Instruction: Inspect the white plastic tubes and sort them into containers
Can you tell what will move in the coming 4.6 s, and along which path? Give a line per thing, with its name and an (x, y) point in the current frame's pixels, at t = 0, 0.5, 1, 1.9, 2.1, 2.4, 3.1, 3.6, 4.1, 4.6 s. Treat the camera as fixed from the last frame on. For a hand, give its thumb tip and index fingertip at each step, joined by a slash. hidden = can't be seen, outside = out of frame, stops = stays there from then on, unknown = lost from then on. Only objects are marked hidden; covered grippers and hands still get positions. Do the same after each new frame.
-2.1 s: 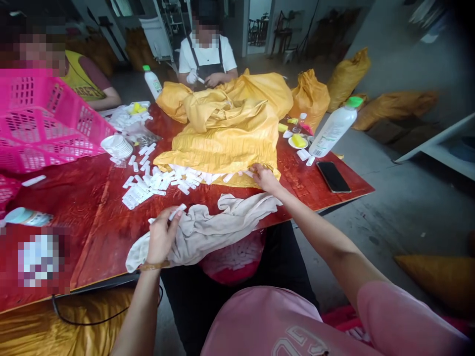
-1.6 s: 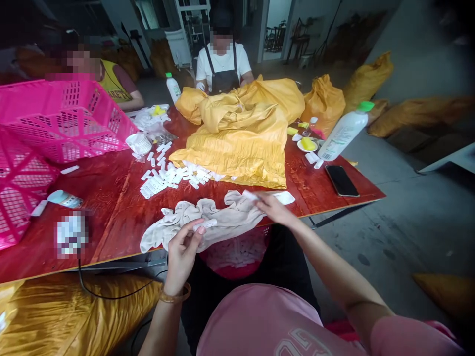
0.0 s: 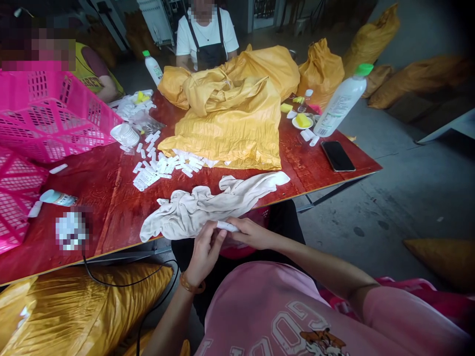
white plastic tube: (223, 225) (228, 239) (221, 230) hidden hidden hidden hidden hidden hidden hidden
white plastic tube: (232, 228) (239, 247) (228, 233) hidden hidden hidden hidden hidden hidden hidden
white plastic tube: hidden hidden hidden (184, 185) (179, 205) (197, 204) (206, 220) (215, 230) (220, 226) (223, 231)
white plastic tube: hidden hidden hidden hidden hidden (241, 172) (226, 217) (225, 225) (230, 229) (232, 232)
left hand: (222, 231)/(226, 231) (226, 242)/(228, 242) (225, 239)/(228, 235) (188, 187)/(184, 187) (186, 204)/(182, 202) (193, 209)/(194, 201) (204, 225)/(206, 215) (213, 236)/(218, 223) (213, 227)/(214, 227) (218, 232)/(217, 247)
right hand: (229, 234)/(223, 233) (230, 240)/(234, 242) (230, 238)/(226, 241) (232, 160)/(226, 157) (228, 161)/(227, 161) (241, 176)/(240, 171) (228, 221)/(222, 220) (229, 222)/(223, 221) (223, 236)/(219, 235) (231, 244)/(227, 246)

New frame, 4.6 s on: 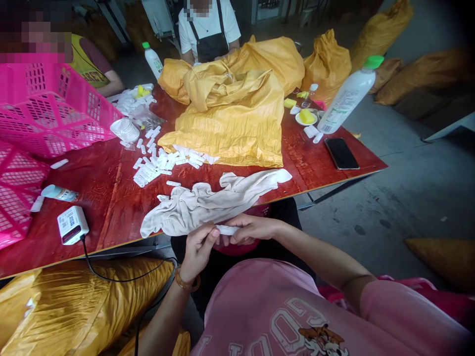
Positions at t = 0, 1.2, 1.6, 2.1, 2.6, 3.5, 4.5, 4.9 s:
white plastic tube: hidden (169, 189) (180, 205) (206, 208) (206, 207) (221, 222) hidden hidden
white plastic tube: hidden hidden (218, 156) (243, 163) (245, 161) (228, 220) (236, 223) hidden
left hand: (218, 230)/(217, 245) (173, 194)/(172, 191) (177, 210)/(179, 202) (203, 211)/(205, 204) (202, 210)/(204, 204) (221, 224)/(223, 217) (192, 197)/(197, 191) (171, 176)/(172, 174)
right hand: (231, 243)/(227, 244) (216, 156)/(208, 151) (224, 157)/(225, 155) (251, 165)/(248, 163) (257, 166)/(253, 160) (231, 220)/(226, 219) (244, 229)/(233, 222) (233, 172)/(235, 172)

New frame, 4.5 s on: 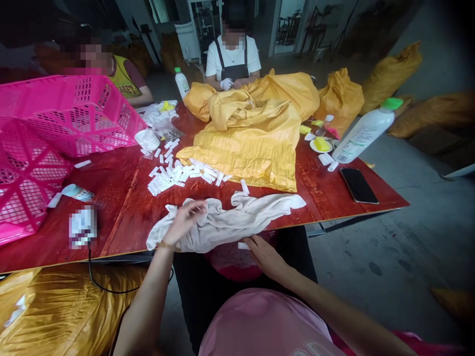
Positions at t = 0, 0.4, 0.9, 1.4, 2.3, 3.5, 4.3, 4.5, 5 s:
white plastic tube: hidden (185, 186) (209, 220) (225, 241) (230, 245) hidden hidden hidden hidden
white plastic tube: (244, 187) (244, 184) (238, 217) (236, 246) (237, 247) hidden hidden hidden hidden
white plastic tube: hidden hidden hidden hidden hidden (166, 217) (223, 237) (223, 243) (228, 244)
white plastic tube: hidden hidden hidden hidden hidden (217, 174) (237, 231) (231, 241) (238, 248)
left hand: (204, 213)/(210, 207) (184, 188)/(185, 186) (206, 225)/(206, 215) (222, 242)/(224, 231) (228, 249)/(231, 262) (168, 219)/(172, 213) (218, 246)/(222, 235) (221, 245)/(223, 238) (223, 242)/(221, 256)
right hand: (252, 253)/(242, 243) (247, 191)/(248, 192) (237, 221)/(235, 217) (231, 252)/(227, 249) (238, 249)/(235, 247) (222, 177)/(218, 172) (237, 237)/(233, 235) (234, 242)/(229, 241) (230, 254)/(227, 253)

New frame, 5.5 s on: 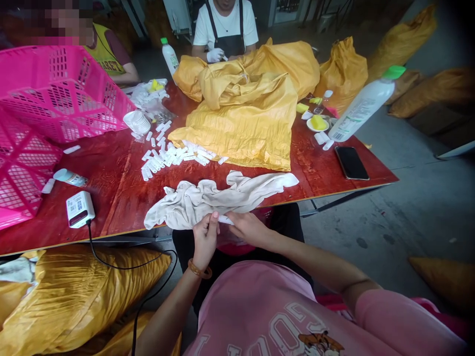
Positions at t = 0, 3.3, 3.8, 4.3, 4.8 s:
white plastic tube: hidden hidden hidden (131, 189) (189, 196)
left hand: (219, 213)/(219, 231) (174, 147)/(172, 144) (129, 168)/(131, 169) (138, 186)/(134, 189) (183, 194)/(184, 194)

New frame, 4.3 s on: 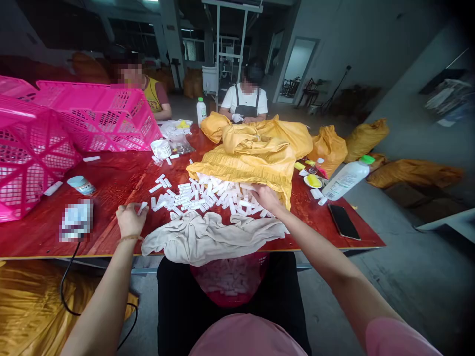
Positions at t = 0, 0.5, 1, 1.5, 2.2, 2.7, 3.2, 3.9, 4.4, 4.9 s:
white plastic tube: (142, 208) (203, 226) (240, 245) (240, 252) (238, 262) (237, 261) hidden hidden hidden hidden
white plastic tube: hidden (270, 181) (253, 248) (249, 261) (247, 269) (242, 263) hidden hidden hidden hidden
white plastic tube: hidden hidden hidden hidden hidden hidden hidden (194, 220) (239, 250) (234, 248)
white plastic tube: hidden hidden hidden hidden hidden hidden hidden (259, 200) (246, 251) (240, 249)
left hand: (149, 206)/(144, 208) (199, 223)/(197, 223) (235, 252)/(237, 241) (232, 258)/(232, 252) (231, 263)/(230, 261) (239, 267)/(240, 287) (179, 213)/(184, 209) (199, 220)/(195, 215) (235, 250)/(237, 244) (233, 248)/(230, 263)
right hand: (251, 191)/(251, 188) (271, 180)/(270, 179) (249, 257)/(245, 257) (244, 270)/(241, 270) (243, 277)/(230, 268) (244, 268)/(235, 257) (250, 231)/(244, 230) (259, 205)/(258, 199) (244, 255)/(238, 251) (243, 254)/(235, 246)

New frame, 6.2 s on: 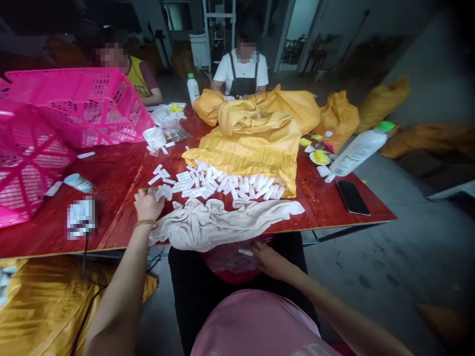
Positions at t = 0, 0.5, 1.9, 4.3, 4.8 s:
white plastic tube: hidden (173, 203) (242, 239) hidden hidden
left hand: (167, 196)/(162, 191) (178, 204)/(174, 202) (237, 241)/(237, 255) unknown
right hand: (254, 260)/(247, 250) (247, 193)/(251, 190) (247, 244)/(241, 237) (242, 198)/(247, 195) (255, 203)/(255, 200)

